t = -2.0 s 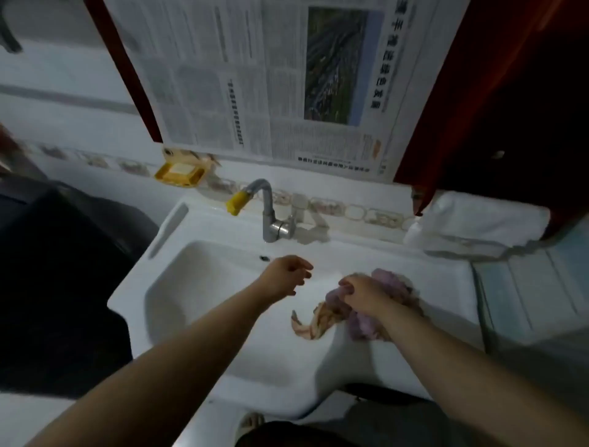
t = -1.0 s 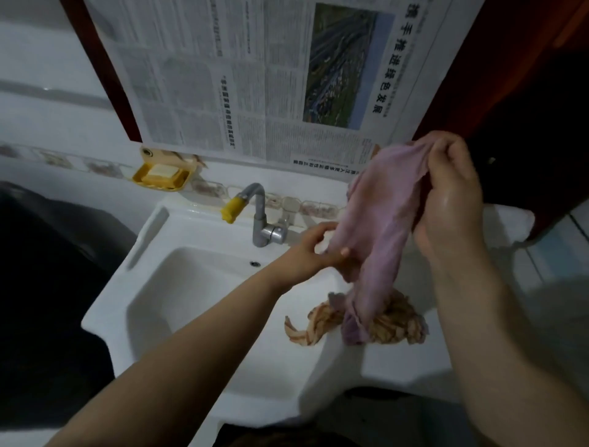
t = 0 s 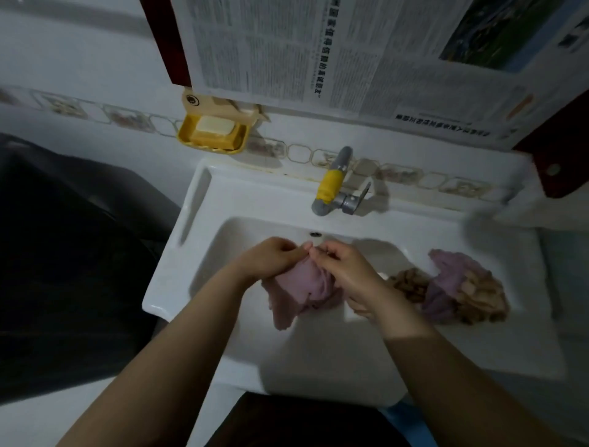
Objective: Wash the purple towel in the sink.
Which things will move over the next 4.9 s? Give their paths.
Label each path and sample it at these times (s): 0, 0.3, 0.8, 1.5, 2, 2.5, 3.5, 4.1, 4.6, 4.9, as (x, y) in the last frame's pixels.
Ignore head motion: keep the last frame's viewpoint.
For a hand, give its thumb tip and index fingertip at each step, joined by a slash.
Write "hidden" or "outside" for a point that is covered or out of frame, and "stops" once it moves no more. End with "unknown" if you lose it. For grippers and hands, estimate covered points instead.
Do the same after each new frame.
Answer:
purple towel: (299, 288) (282, 291) (268, 272) (285, 275) (302, 269) (310, 267) (305, 269) (304, 293) (308, 269) (300, 269)
left hand: (313, 245)/(303, 265) (279, 253)/(284, 267) (253, 225)/(267, 228) (267, 242)/(282, 243) (293, 230)/(312, 234) (302, 224)/(316, 225) (292, 223)/(295, 242) (297, 225)/(307, 233) (306, 214)/(316, 237) (304, 219)/(296, 252)
right hand: (308, 249)/(308, 260) (296, 299)/(303, 293) (291, 331)/(291, 337) (315, 265)/(327, 262) (364, 184)/(364, 195) (365, 192)/(360, 201) (322, 208)/(320, 219) (291, 207)/(295, 229) (312, 202)/(313, 210) (307, 212)/(309, 230)

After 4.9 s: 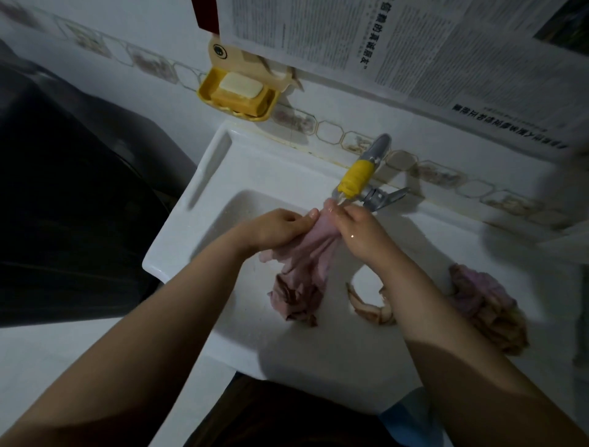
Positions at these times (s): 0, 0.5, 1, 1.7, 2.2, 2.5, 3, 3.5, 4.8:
purple towel: (306, 263) (316, 286) (311, 285) (319, 251) (310, 287) (312, 287) (318, 256) (312, 283) (320, 244)
left hand: (320, 209)/(304, 242) (333, 207)/(344, 219) (324, 197)/(333, 218) (309, 185)/(308, 221) (321, 196)/(330, 199) (322, 195)/(333, 209) (327, 189)/(308, 216) (323, 184)/(331, 201) (313, 203)/(317, 217)
right hand: (325, 202)/(323, 222) (333, 186)/(328, 209) (327, 188)/(325, 211) (345, 185)/(340, 191) (319, 184)/(314, 212) (324, 187)/(319, 215) (339, 200)/(333, 210) (321, 177)/(317, 200) (350, 193)/(342, 191)

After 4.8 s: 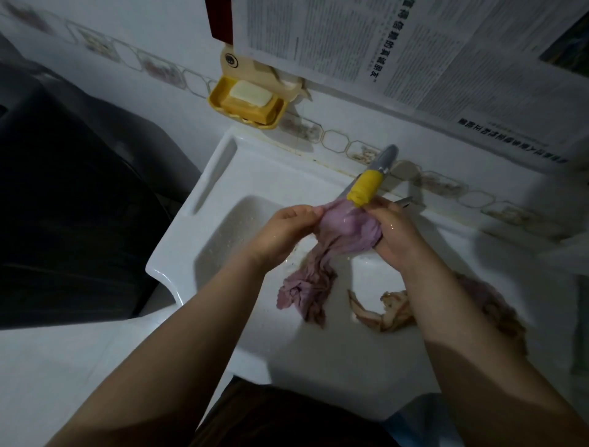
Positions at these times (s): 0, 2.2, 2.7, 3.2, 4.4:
purple towel: (327, 251) (320, 273) (331, 275) (315, 267) (326, 254)
left hand: (320, 210)/(323, 224) (318, 209)/(326, 222) (338, 220)/(346, 238) (317, 210)/(325, 231) (349, 211)/(340, 242)
right hand: (357, 201)/(349, 199) (320, 204)/(315, 230) (345, 199)/(341, 214) (327, 227)/(323, 232) (350, 204)/(355, 203)

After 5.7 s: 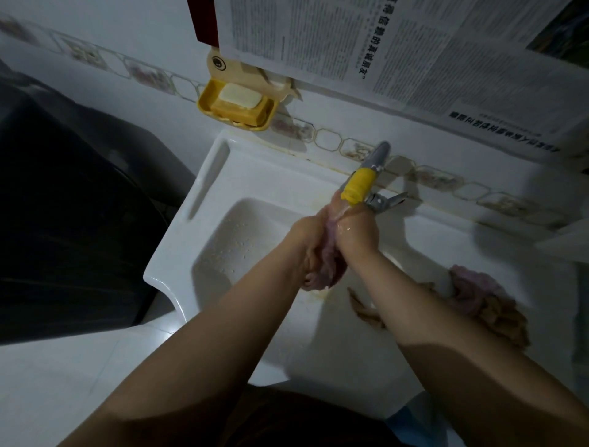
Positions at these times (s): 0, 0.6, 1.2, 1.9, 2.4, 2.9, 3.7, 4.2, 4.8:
purple towel: (327, 258) (315, 256) (311, 244) (312, 269) (308, 253) (310, 233) (316, 233) (312, 228) (316, 243)
left hand: (329, 205)/(341, 220) (293, 257)/(298, 233) (309, 204)/(324, 218) (317, 210)/(325, 218) (313, 236)/(311, 235) (301, 208)/(311, 216) (309, 201)/(328, 225) (301, 208)/(305, 218) (325, 202)/(333, 220)
right hand: (335, 193)/(338, 211) (334, 268)/(341, 246) (302, 206)/(304, 222) (314, 205)/(312, 225) (332, 261)/(339, 253) (313, 206)/(320, 220) (340, 206)/(333, 212) (324, 192)/(323, 207) (327, 188)/(327, 213)

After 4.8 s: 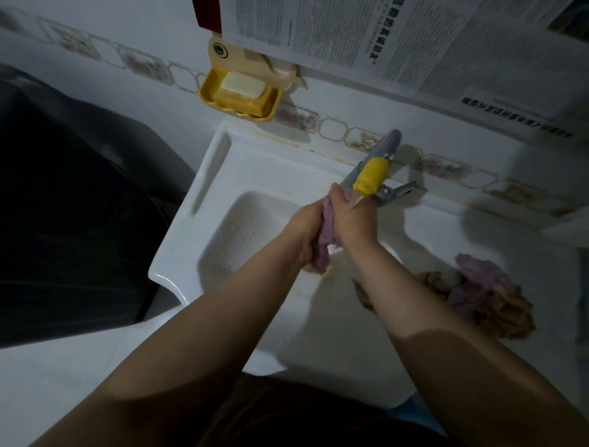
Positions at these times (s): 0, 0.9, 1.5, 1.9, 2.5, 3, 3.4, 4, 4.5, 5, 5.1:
purple towel: (325, 235) (319, 235) (324, 236) (333, 258) (332, 249) (320, 236) (333, 242) (323, 250) (320, 260) (326, 229) (330, 235)
left hand: (334, 194)/(340, 212) (326, 208)/(330, 217) (305, 205)/(304, 224) (330, 200)/(342, 215) (337, 203)/(346, 216) (308, 216)/(308, 212) (306, 221)/(302, 230) (315, 206)/(323, 226) (318, 194)/(330, 215) (309, 214)/(312, 210) (298, 207)/(296, 196)
right hand: (335, 179)/(336, 205) (350, 239)/(352, 231) (343, 210)/(334, 218) (338, 184)/(338, 206) (341, 191)/(331, 210) (335, 250)/(343, 257) (354, 211)/(353, 216) (329, 200)/(327, 227) (322, 187)/(321, 204) (334, 211)/(337, 204) (329, 238)/(333, 217)

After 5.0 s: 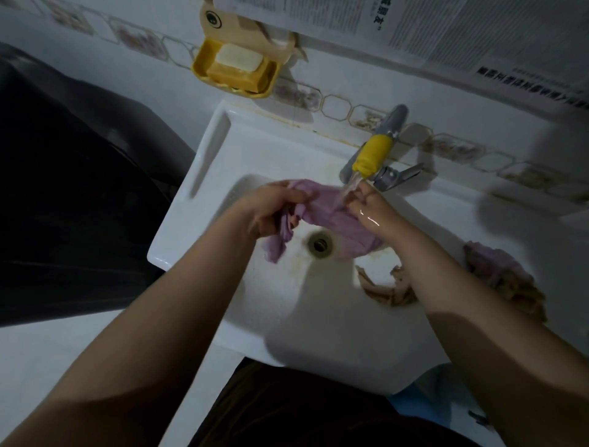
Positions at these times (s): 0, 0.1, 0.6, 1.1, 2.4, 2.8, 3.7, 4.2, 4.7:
purple towel: (327, 214) (330, 220) (328, 246) (341, 233) (313, 215) (322, 236) (325, 256) (329, 243) (337, 233)
left hand: (308, 197)/(312, 194) (297, 190)/(296, 179) (323, 172)/(335, 191) (332, 218)/(311, 228) (307, 213)/(321, 227) (311, 235)/(319, 238) (321, 200)/(328, 212) (329, 201)/(341, 222) (228, 229)/(189, 264)
right hand: (336, 195)/(340, 188) (329, 223)/(334, 201) (324, 166)/(323, 192) (353, 181)/(343, 202) (308, 205)/(320, 199) (334, 178)/(322, 195) (315, 177)/(317, 207) (326, 169)/(329, 200) (343, 166)/(349, 186)

